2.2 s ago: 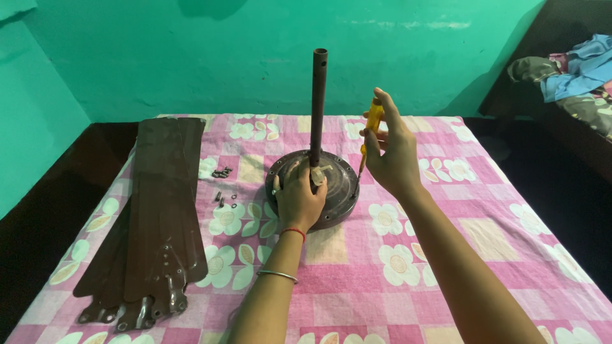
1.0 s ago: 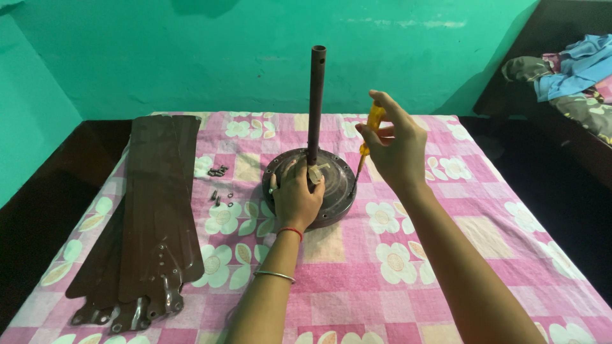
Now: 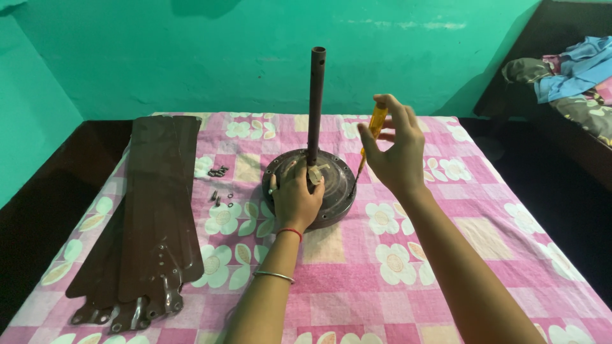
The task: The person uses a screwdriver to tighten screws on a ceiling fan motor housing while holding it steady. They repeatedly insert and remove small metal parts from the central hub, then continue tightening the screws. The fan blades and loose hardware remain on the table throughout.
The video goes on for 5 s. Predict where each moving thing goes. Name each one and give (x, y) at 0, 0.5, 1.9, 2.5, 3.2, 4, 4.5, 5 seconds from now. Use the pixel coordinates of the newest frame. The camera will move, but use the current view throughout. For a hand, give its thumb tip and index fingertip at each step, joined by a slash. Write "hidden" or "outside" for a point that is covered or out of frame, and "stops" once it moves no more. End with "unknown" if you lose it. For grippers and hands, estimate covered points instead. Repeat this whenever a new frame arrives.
right hand: (361, 127)/(377, 96) (366, 128)/(377, 95) (371, 133)/(386, 97) (373, 135)/(387, 98) (376, 138)/(397, 100) (356, 141)/(384, 104) (365, 139)/(386, 100) (369, 139)/(389, 96)

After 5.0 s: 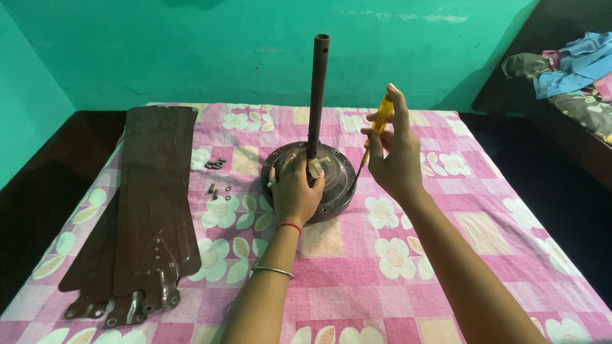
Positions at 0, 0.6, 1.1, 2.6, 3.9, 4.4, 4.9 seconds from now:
right hand: (371, 131)/(393, 87) (371, 132)/(397, 88) (367, 133)/(391, 91) (370, 132)/(389, 88) (365, 133)/(383, 91) (370, 129)/(396, 95) (363, 135)/(390, 99)

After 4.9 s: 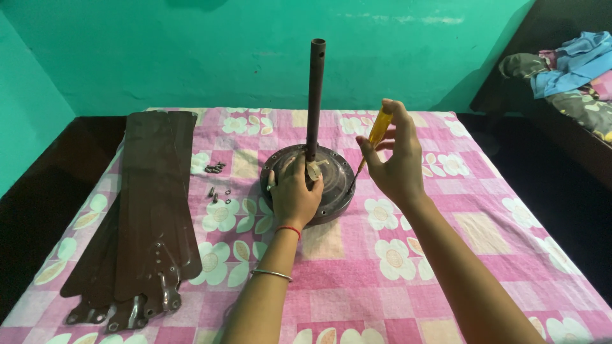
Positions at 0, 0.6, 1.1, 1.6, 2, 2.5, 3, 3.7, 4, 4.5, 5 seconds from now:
yellow-handled screwdriver: (370, 145) (386, 141) (381, 209) (386, 215) stops
small dark screw: (350, 188) (350, 188) (350, 188) (350, 188) (345, 188) (343, 175) (299, 169) (232, 192) (218, 191) (213, 193) (219, 192)
right hand: (361, 137)/(387, 101) (390, 135)/(424, 96) (377, 219)/(354, 216) (363, 199)/(357, 191) (349, 192)/(342, 186) (347, 178)/(343, 170) (308, 177)/(303, 166) (238, 199)/(231, 189) (219, 195)/(215, 188) (215, 196)/(211, 188) (222, 196)/(220, 189)

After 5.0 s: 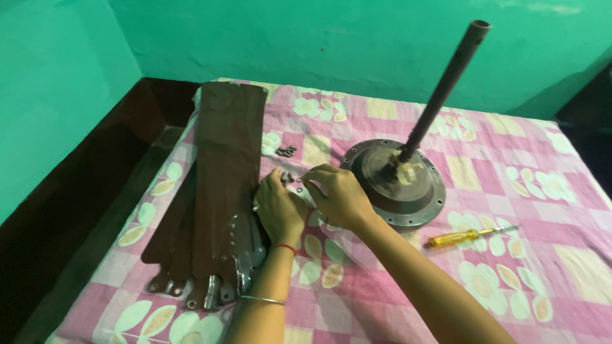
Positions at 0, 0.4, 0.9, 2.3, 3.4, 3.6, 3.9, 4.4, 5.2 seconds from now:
left hand: (294, 191)/(279, 169) (294, 189)/(289, 174) (323, 195)/(326, 181) (346, 185)/(337, 170) (345, 166)/(338, 158) (342, 171)/(339, 162) (349, 191)/(334, 178) (347, 177)/(336, 162) (395, 170)/(380, 141)
right hand: (308, 186)/(306, 179) (374, 222)/(369, 215) (437, 213)/(440, 198) (438, 181)/(431, 175) (434, 191)/(440, 178) (433, 193)/(439, 180) (432, 173)/(428, 163) (431, 195)/(440, 180) (440, 229)/(478, 202)

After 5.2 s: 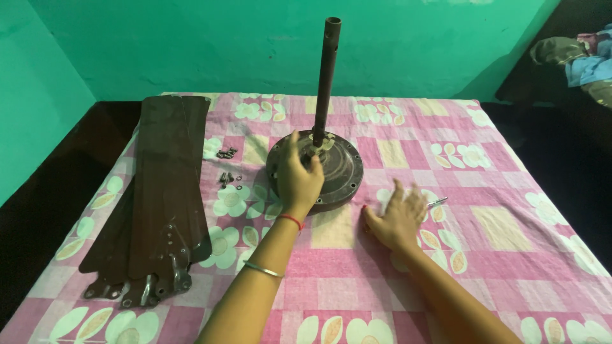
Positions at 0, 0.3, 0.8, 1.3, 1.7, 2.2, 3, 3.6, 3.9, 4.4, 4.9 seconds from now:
yellow-handled screwdriver: (413, 209) (400, 204) (398, 192) (356, 177) (356, 181) (355, 183) (355, 185) stops
left hand: (313, 156)/(295, 131) (328, 145)/(322, 136) (317, 142)/(316, 139) (317, 145)/(317, 138) stops
right hand: (368, 207)/(398, 177) (394, 218)/(416, 179) (394, 201)/(398, 189) (360, 189)/(359, 175) (361, 195)/(360, 178) (364, 197)/(362, 184) (362, 199)/(360, 185) (366, 203)/(361, 187) (365, 203)/(361, 187) (365, 202)/(362, 187) (366, 200)/(364, 202)

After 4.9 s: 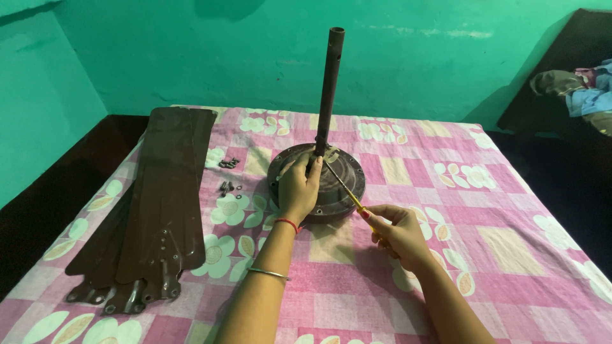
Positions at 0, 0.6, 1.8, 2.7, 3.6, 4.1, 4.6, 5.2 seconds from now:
yellow-handled screwdriver: (357, 203) (361, 201) (366, 198) (368, 199) (370, 194) (370, 195) (370, 196) (367, 200)
right hand: (368, 215)/(365, 218) (378, 210)/(363, 208) (383, 215)/(372, 212) (390, 206)/(378, 211) (388, 205)/(381, 203) (390, 202)/(381, 204) (388, 201)/(378, 213) (386, 205)/(372, 217)

